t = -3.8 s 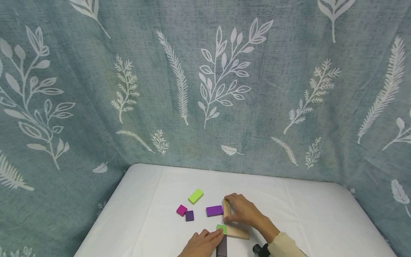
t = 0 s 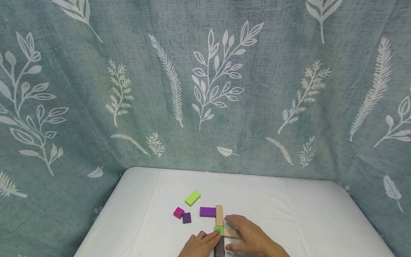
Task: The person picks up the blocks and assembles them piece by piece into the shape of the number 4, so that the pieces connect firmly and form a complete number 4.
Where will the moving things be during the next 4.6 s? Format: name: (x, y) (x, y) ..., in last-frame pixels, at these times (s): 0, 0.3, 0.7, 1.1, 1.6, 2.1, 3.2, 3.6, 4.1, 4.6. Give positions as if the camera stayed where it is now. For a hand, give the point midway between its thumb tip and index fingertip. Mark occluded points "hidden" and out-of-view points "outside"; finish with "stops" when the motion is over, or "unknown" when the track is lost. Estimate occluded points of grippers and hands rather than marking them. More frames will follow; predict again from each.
left hand: (227, 245) (227, 245) (227, 245) (227, 245) (227, 245) (227, 245) (218, 221) (214, 213) (215, 212) (216, 208)
right hand: (230, 227) (228, 231) (226, 231) (225, 233) stops

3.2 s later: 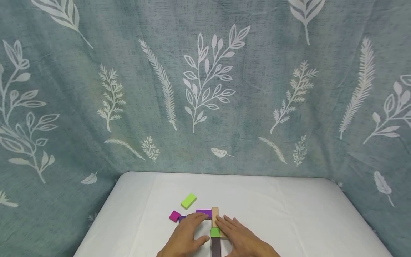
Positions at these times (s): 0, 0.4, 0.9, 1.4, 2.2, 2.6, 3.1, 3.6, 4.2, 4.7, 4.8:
purple rectangular block: (204, 213) (204, 213) (204, 213) (204, 214) (202, 216) (202, 221) (202, 229) (201, 232) stops
left hand: (214, 223) (210, 214) (210, 213) (211, 209) (209, 211) (209, 216) (209, 224) (208, 228) stops

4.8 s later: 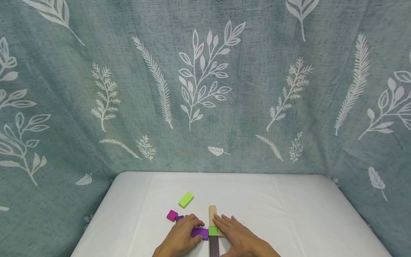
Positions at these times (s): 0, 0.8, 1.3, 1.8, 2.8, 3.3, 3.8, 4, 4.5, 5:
left hand: (208, 227) (208, 228) (209, 227) (209, 226) (192, 216) (188, 216) stops

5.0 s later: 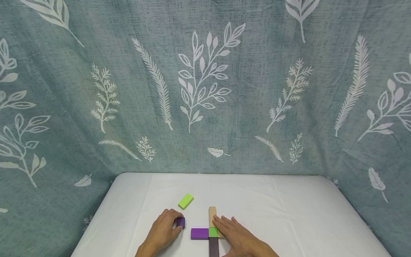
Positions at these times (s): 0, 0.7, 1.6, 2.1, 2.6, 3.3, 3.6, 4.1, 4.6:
dark purple cube: (180, 223) (185, 227) (187, 231) stops
left hand: (188, 220) (192, 224) (194, 229) (194, 228) (195, 226) (180, 212) stops

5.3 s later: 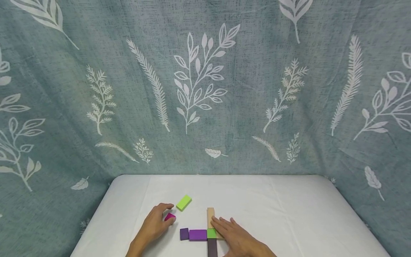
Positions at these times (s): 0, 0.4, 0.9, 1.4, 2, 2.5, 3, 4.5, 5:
lime green rectangular block: (184, 203) (184, 203) (184, 203) (185, 201) (185, 201) (186, 203) (186, 208) (186, 216) (187, 218)
left hand: (181, 209) (183, 205) (187, 199) (190, 199) (190, 199) (191, 203) (189, 208) (191, 215) (192, 217)

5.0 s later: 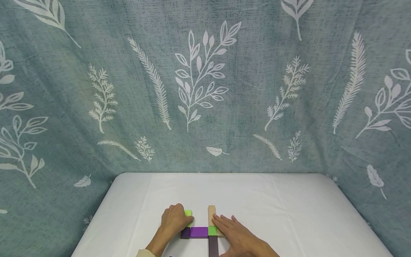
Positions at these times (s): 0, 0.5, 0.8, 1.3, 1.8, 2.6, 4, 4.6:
left hand: (193, 215) (189, 216) (186, 222) (187, 226) (189, 226) (182, 212) (178, 211) (177, 211)

